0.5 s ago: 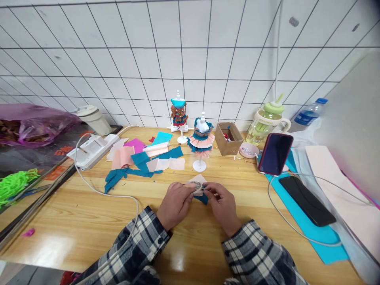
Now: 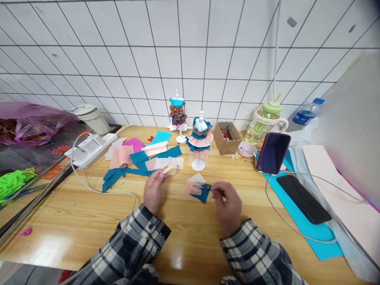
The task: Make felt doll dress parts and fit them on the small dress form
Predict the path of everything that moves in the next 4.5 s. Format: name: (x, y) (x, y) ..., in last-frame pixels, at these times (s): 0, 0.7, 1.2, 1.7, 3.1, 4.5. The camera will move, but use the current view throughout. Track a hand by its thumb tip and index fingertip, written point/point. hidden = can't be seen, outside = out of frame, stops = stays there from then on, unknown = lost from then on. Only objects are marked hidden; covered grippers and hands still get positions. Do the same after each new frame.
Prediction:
white tape backing strip: hidden hidden (198, 189) (202, 181) (205, 185) (200, 187)
left hand: (165, 175)/(170, 178) (181, 183)/(185, 179) (195, 194)/(196, 196) (190, 185)/(207, 185) (195, 204)/(206, 188) (199, 194)/(204, 189)
right hand: (213, 189)/(210, 191) (206, 193)/(207, 195) (206, 188)/(205, 186) (206, 190)/(202, 183) (209, 193)/(204, 190) (203, 192)/(199, 190)

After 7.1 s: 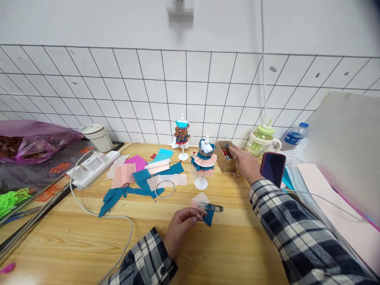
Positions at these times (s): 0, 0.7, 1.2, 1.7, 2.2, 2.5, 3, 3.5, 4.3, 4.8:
white tape backing strip: (234, 159) (239, 171) (236, 173) (235, 173) (235, 173) (235, 173) (243, 180) (230, 150) stops
right hand: (239, 157)/(232, 148) (246, 170)/(241, 166) (240, 174)/(239, 167) (246, 181)/(242, 178) (244, 185)/(239, 181) (240, 183)/(232, 175) (241, 189)/(239, 188) (233, 147)/(234, 148) (228, 152)/(230, 149) (231, 151)/(232, 148)

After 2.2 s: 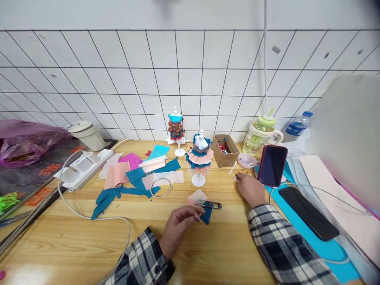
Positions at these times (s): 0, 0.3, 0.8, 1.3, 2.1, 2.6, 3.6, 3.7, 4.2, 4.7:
white tape backing strip: (232, 168) (232, 168) (241, 176) (228, 145) (227, 146) (229, 145) hidden hidden hidden hidden
left hand: (196, 217)/(199, 221) (196, 218)/(200, 223) (195, 217)/(198, 221) (195, 221)/(198, 225) (197, 222)/(198, 226) (198, 224)/(201, 229) stops
right hand: (242, 180)/(237, 176) (238, 179)/(231, 171) (240, 185)/(237, 184) (231, 142)/(232, 142) (226, 146)/(228, 144) (229, 145)/(230, 142) (239, 147)/(234, 141) (238, 148)/(232, 140) (239, 148)/(232, 140) (234, 142)/(234, 143)

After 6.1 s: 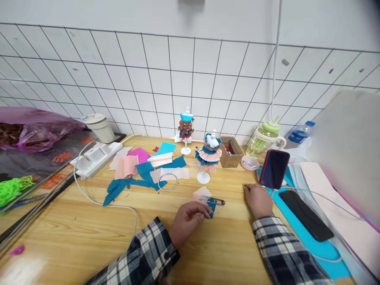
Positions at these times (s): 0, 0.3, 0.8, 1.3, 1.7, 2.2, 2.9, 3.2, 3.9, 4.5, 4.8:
right hand: (245, 186)/(246, 187) (246, 185)/(246, 186) (238, 145)/(237, 144) (245, 177)/(242, 172) (224, 204)/(215, 197) (214, 214)/(207, 205) (211, 216)/(210, 214) (213, 216)/(211, 214) (218, 210)/(213, 207) (216, 213)/(211, 214) (216, 217)/(209, 205)

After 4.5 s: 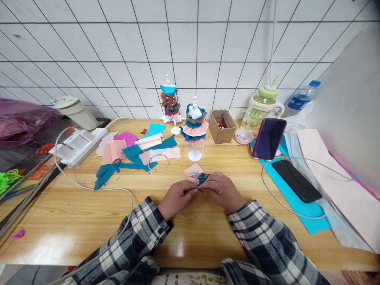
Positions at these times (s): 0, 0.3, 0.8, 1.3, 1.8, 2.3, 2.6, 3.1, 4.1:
black thread snips: (201, 176) (201, 176) (201, 176) (201, 176) hidden hidden hidden hidden (217, 174)
left hand: (198, 190)/(202, 190) (196, 187)/(197, 195) (197, 191)/(199, 191) (199, 184)/(197, 179) (219, 184)/(220, 177) (221, 180)/(221, 175) (221, 182)/(221, 176) (220, 182)/(220, 178) (212, 181)/(214, 176)
right hand: (204, 188)/(198, 189) (203, 192)/(196, 181) (201, 189)/(195, 188) (221, 169)/(219, 164) (222, 170)/(219, 160) (225, 170)/(222, 161) (229, 171)/(224, 168) (226, 169)/(226, 171) (217, 177)/(214, 173)

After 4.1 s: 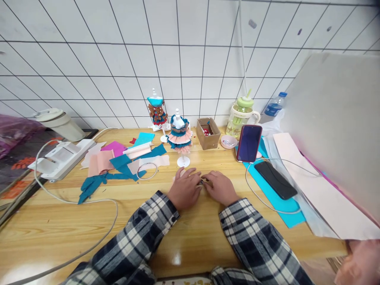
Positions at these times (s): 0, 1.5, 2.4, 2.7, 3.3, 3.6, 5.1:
black thread snips: (204, 180) (191, 172) stops
small peach fabric piece: hidden (185, 198) (183, 199) (183, 199) (183, 202) (184, 202) (192, 212)
left hand: (199, 186)/(201, 182) (183, 204)/(187, 205) (181, 204)/(182, 205) (182, 205)/(183, 205) (182, 206)/(184, 206) (182, 206)/(183, 206) (185, 208)/(186, 209)
right hand: (204, 183)/(202, 179) (197, 186)/(191, 185) (187, 203)/(187, 203) (187, 203)/(188, 205) (187, 204)/(186, 204) (188, 204)/(188, 207) (195, 198)/(194, 199)

